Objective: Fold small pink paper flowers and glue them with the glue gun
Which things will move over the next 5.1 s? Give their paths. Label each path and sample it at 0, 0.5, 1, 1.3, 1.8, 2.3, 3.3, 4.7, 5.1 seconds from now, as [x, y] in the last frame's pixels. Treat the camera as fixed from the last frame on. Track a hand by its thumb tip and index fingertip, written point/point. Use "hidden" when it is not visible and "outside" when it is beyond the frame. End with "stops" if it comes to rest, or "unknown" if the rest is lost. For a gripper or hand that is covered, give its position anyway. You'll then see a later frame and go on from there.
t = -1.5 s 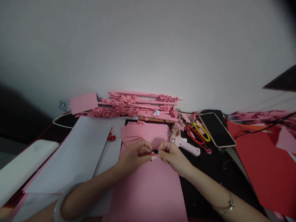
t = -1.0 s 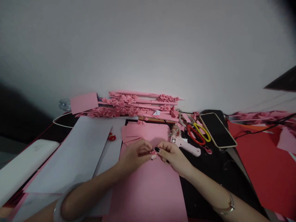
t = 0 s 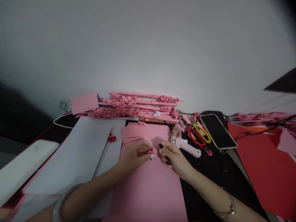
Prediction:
small pink paper flower: [152, 152] [152, 152] [151, 152] [152, 154] [153, 157] [154, 155] [154, 158] [154, 160] [151, 151]
left hand: [157, 156]/[151, 152] [156, 155]/[151, 152] [155, 155]/[151, 151] [154, 159]/[151, 151] [155, 162]/[151, 154] [156, 159]/[150, 154] [154, 162]/[150, 155] [154, 163]/[151, 156] [153, 154]/[150, 148]
right hand: [159, 145]/[163, 153] [161, 144]/[168, 159] [159, 145]/[160, 150] [154, 152]/[156, 153] [154, 152]/[159, 157] [155, 150]/[161, 156] [155, 154]/[160, 158] [151, 158]/[160, 159] [158, 146]/[162, 154]

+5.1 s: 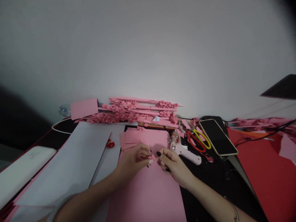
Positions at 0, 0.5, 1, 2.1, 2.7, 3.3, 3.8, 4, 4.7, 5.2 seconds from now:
small pink paper flower: [150, 157] [149, 151] [149, 151] [148, 152] [148, 153] [150, 156] stops
left hand: [153, 161]/[150, 155] [151, 155]/[150, 149] [152, 151]/[151, 149] [149, 149]/[150, 150] [150, 149]/[150, 149] [153, 154]/[152, 153] [151, 151]/[152, 152] [151, 152]/[152, 151] [153, 155]/[152, 151] [153, 156]/[152, 153]

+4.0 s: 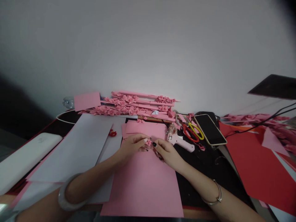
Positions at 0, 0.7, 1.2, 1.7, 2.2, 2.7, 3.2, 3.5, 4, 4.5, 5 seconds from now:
left hand: [150, 140]/[151, 140] [151, 142]/[151, 141] [152, 144]/[151, 142] [152, 145]/[151, 142] [152, 145]/[152, 144] [151, 144]/[152, 142] [152, 146]/[152, 143] [152, 147]/[152, 144] [152, 146]/[152, 143] [152, 149]/[152, 146] [149, 142]/[149, 140]
right hand: [153, 142]/[156, 151] [154, 142]/[156, 151] [154, 142]/[156, 151] [154, 148]/[154, 147] [155, 147]/[154, 148] [155, 146]/[155, 146] [155, 147]/[155, 148] [155, 147]/[155, 147] [155, 147]/[155, 145] [155, 149]/[154, 150] [157, 148]/[152, 144]

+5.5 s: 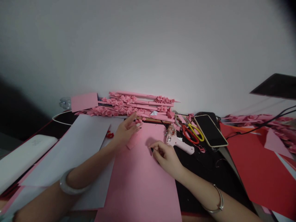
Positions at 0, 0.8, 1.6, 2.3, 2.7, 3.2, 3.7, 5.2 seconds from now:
small pink paper square: hidden [133, 138] [146, 145] [149, 146] [149, 146] [149, 155] [149, 157] [150, 155]
small pink paper square: hidden [133, 137] [145, 144] [148, 145] [148, 146] [149, 154] [148, 156] [149, 153]
left hand: [142, 124]/[139, 115] [132, 129]/[137, 129] [146, 145]/[149, 149] [146, 142]/[145, 136] [146, 142]/[138, 147] [153, 151]/[147, 159] [154, 151]/[147, 160] [152, 154]/[146, 159]
right hand: [155, 151]/[150, 150] [155, 151]/[150, 153] [156, 142]/[154, 154] [157, 141]/[159, 151] [156, 142]/[160, 151] [147, 164]/[155, 163] [146, 164]/[148, 165] [149, 158]/[151, 164]

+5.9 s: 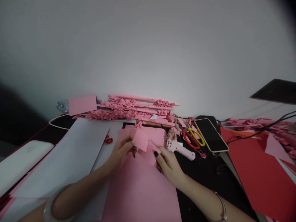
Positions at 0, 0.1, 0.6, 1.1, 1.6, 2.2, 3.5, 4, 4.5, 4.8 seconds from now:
small pink paper square: [150, 153] [149, 152] [149, 147] [152, 153] [153, 150] [149, 148] [144, 146] [145, 146] [149, 149] [152, 156]
small pink paper square: [141, 140] [134, 133] [128, 133] stops
left hand: [137, 142]/[134, 145] [131, 135]/[129, 139] [137, 137]/[135, 139] [148, 152]/[147, 153] [152, 156]/[150, 157] [151, 154]/[154, 152] [150, 150]/[153, 153] [149, 151]/[153, 152] [146, 153]/[148, 138] [150, 158]/[155, 144]
right hand: [155, 153]/[158, 162] [155, 153]/[159, 161] [156, 151]/[151, 158] [156, 153]/[154, 143] [157, 149]/[150, 148] [159, 153]/[153, 138] [152, 161]/[147, 144] [152, 162]/[146, 143] [157, 152]/[154, 148] [152, 155]/[160, 163]

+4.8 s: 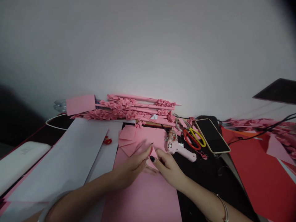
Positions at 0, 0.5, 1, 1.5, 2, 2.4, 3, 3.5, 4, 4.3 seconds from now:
small pink paper square: [152, 157] [154, 157] [154, 156] [154, 156] [154, 161] [154, 162] [153, 162] [151, 158] [150, 154] [149, 151]
left hand: [150, 160]/[155, 145] [148, 164]/[147, 173] [147, 164]/[147, 174] [150, 163]/[147, 175] [154, 165]/[146, 176] [154, 164]/[145, 176] [152, 169]/[144, 176] [151, 160]/[146, 171] [150, 155]/[145, 167] [149, 153]/[144, 165]
right hand: [152, 157]/[161, 165] [153, 154]/[160, 163] [153, 155]/[160, 163] [153, 156]/[160, 164] [153, 157]/[153, 165] [153, 157]/[155, 166] [151, 158]/[159, 167] [152, 156]/[157, 167] stops

